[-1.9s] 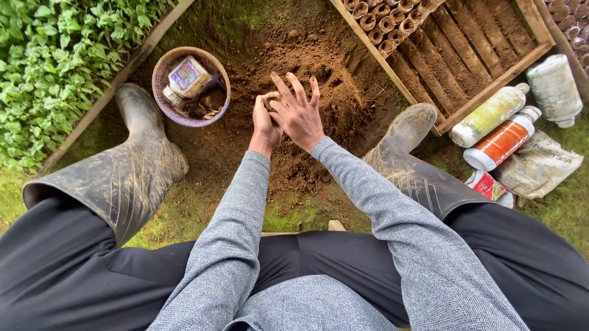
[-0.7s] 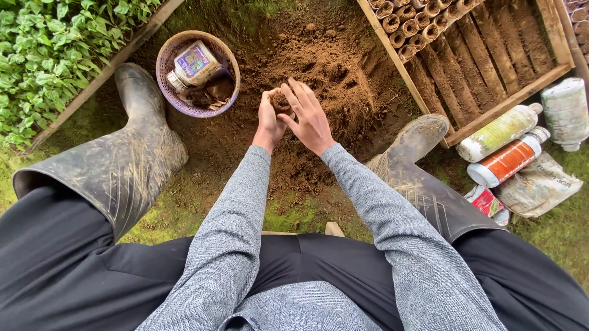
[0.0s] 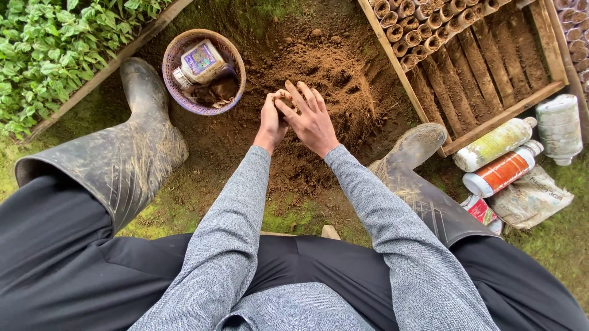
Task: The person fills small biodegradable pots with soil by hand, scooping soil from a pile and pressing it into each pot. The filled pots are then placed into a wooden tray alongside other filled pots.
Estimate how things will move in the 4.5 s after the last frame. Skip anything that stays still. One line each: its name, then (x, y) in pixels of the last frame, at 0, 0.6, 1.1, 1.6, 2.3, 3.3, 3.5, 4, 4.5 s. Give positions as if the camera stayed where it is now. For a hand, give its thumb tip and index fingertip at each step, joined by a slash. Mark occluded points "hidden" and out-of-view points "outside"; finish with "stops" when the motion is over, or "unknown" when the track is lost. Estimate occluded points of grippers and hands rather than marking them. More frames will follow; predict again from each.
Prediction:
right hand: (284, 114)/(275, 98) (283, 117)/(277, 100) (282, 117)/(280, 98) (282, 116)/(283, 103) (280, 112)/(288, 105) (281, 108)/(287, 99) (284, 105)/(290, 88) (284, 107)/(284, 89) (284, 109)/(288, 101)

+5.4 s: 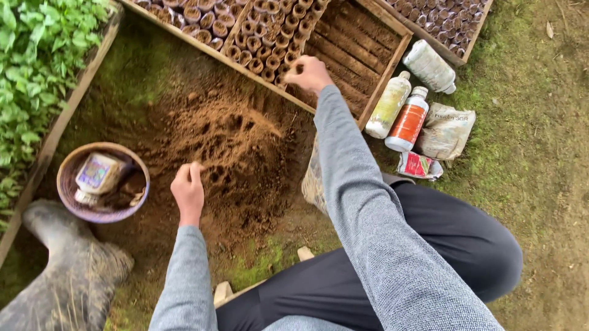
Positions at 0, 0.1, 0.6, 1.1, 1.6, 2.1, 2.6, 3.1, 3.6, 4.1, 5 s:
small brown soil pot: (294, 72) (316, 55) (349, 29) (344, 5) (338, 7) stops
left hand: (196, 165)/(203, 170) (193, 170)/(197, 165) (207, 183)/(179, 175) (210, 189)/(184, 179) (210, 191)/(183, 183) (216, 195)/(195, 185) (209, 182)/(208, 171) (221, 205)/(212, 191) (203, 209)/(194, 198) (192, 212)/(182, 199) (151, 210)/(156, 209)
right hand: (285, 82)/(291, 68) (307, 62)/(314, 56) (342, 28)/(352, 19) (337, 10)/(344, 1) (334, 9)/(338, 2) (322, 30)/(345, 15) (213, 189)/(206, 180) (208, 173)/(202, 167) (152, 194)/(150, 189) (148, 189)/(149, 185) (147, 194)/(137, 192)

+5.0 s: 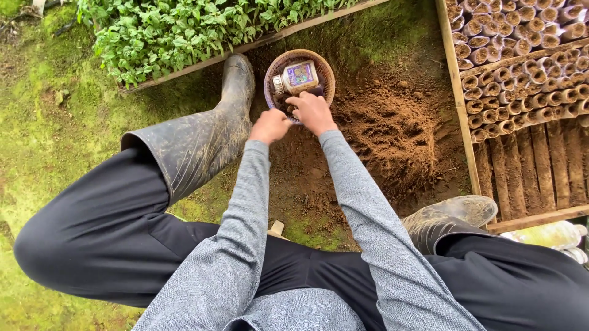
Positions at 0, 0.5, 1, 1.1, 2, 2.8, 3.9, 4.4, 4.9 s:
small brown soil pot: hidden hidden (300, 94) (315, 97) (418, 156) (413, 146) (416, 137) (407, 137) (402, 139)
left hand: (289, 125)/(290, 126) (258, 86)/(252, 74) (300, 101)/(300, 89) (315, 103)/(317, 90) (408, 148)/(405, 152) (407, 143)/(407, 140) (413, 141)/(414, 134) (403, 131)/(404, 131) (392, 128)/(396, 119)
right hand: (294, 110)/(290, 101) (291, 110)/(291, 106) (299, 94)/(299, 92) (321, 96)/(319, 94) (431, 156)/(426, 155) (429, 148)/(429, 143) (417, 144)/(416, 145) (427, 146)/(428, 141) (416, 142)/(410, 140)

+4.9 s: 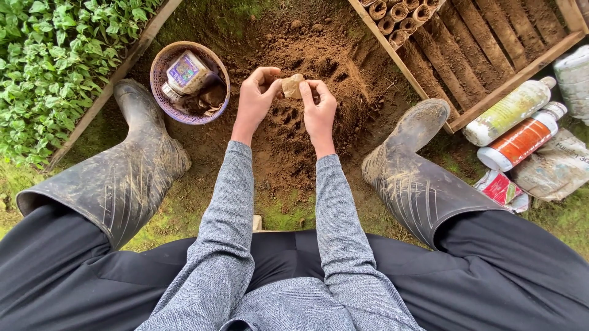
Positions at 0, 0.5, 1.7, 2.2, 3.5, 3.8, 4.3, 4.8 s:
small brown soil pot: (292, 86) (292, 87) (270, 84) (252, 84) (282, 99) (280, 99) (278, 110) (280, 112)
left hand: (279, 82)/(278, 72) (269, 72)/(271, 70) (267, 79)/(255, 59) (246, 76)/(221, 50) (292, 116)/(285, 124) (292, 117)/(287, 124) (291, 123)/(285, 131) (289, 126)/(291, 126)
right hand: (300, 83)/(297, 84) (301, 85)/(298, 86) (300, 89)/(289, 81) (298, 83)/(303, 58) (305, 95)/(295, 83) (292, 101)/(272, 84) (304, 113)/(276, 72) (289, 111)/(277, 98)

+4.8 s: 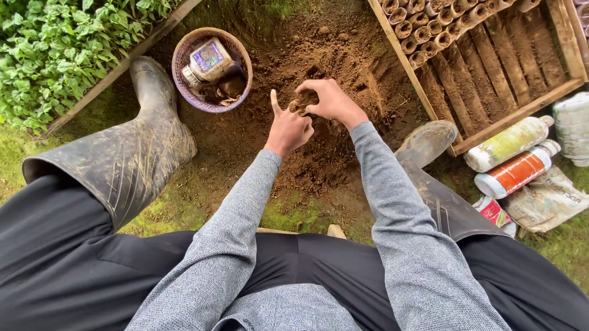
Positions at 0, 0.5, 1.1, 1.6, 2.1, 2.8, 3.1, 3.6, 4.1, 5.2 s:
small brown soil pot: (298, 108) (297, 105) (293, 107) (290, 111) (291, 111) (291, 106) (289, 107) (292, 102) (296, 97) (289, 89)
left hand: (305, 123)/(306, 123) (301, 121)/(302, 122) (301, 122)/(301, 123) (298, 126)/(299, 127) (300, 125)/(300, 125) (300, 121)/(299, 119) (298, 123)/(300, 123) (309, 113)/(304, 113) (281, 87)/(301, 96) (279, 72)/(296, 85)
right hand: (310, 108)/(300, 93) (317, 101)/(291, 78) (308, 105)/(301, 95) (316, 101)/(294, 75) (308, 108)/(301, 97) (311, 118)/(296, 92) (306, 105)/(295, 88) (310, 103)/(297, 88) (303, 103)/(298, 92) (315, 76)/(311, 58)

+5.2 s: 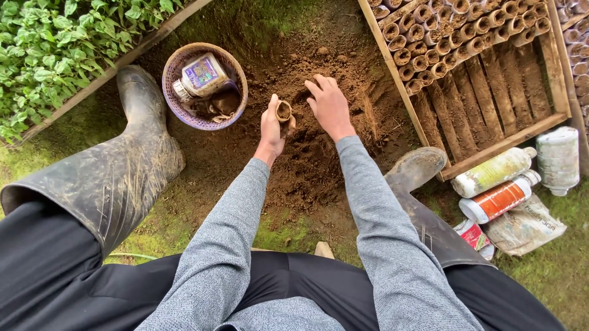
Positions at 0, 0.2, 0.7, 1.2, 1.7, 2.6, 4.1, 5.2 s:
small brown soil pot: (283, 112) (285, 110) (292, 113) (294, 124) (291, 117) (286, 113) (287, 113) (282, 113)
left hand: (274, 95)/(290, 109) (276, 95)/(289, 107) (282, 97)/(298, 107) (296, 104)/(302, 123) (288, 103)/(297, 112) (282, 97)/(289, 105) (273, 96)/(291, 103) (269, 99)/(284, 101)
right hand: (309, 98)/(306, 80) (312, 102)/(310, 98) (290, 116)/(290, 100) (304, 122)/(296, 118) (300, 121)/(288, 120) (288, 112)/(284, 103) (284, 123)/(284, 112) (280, 129)/(277, 110)

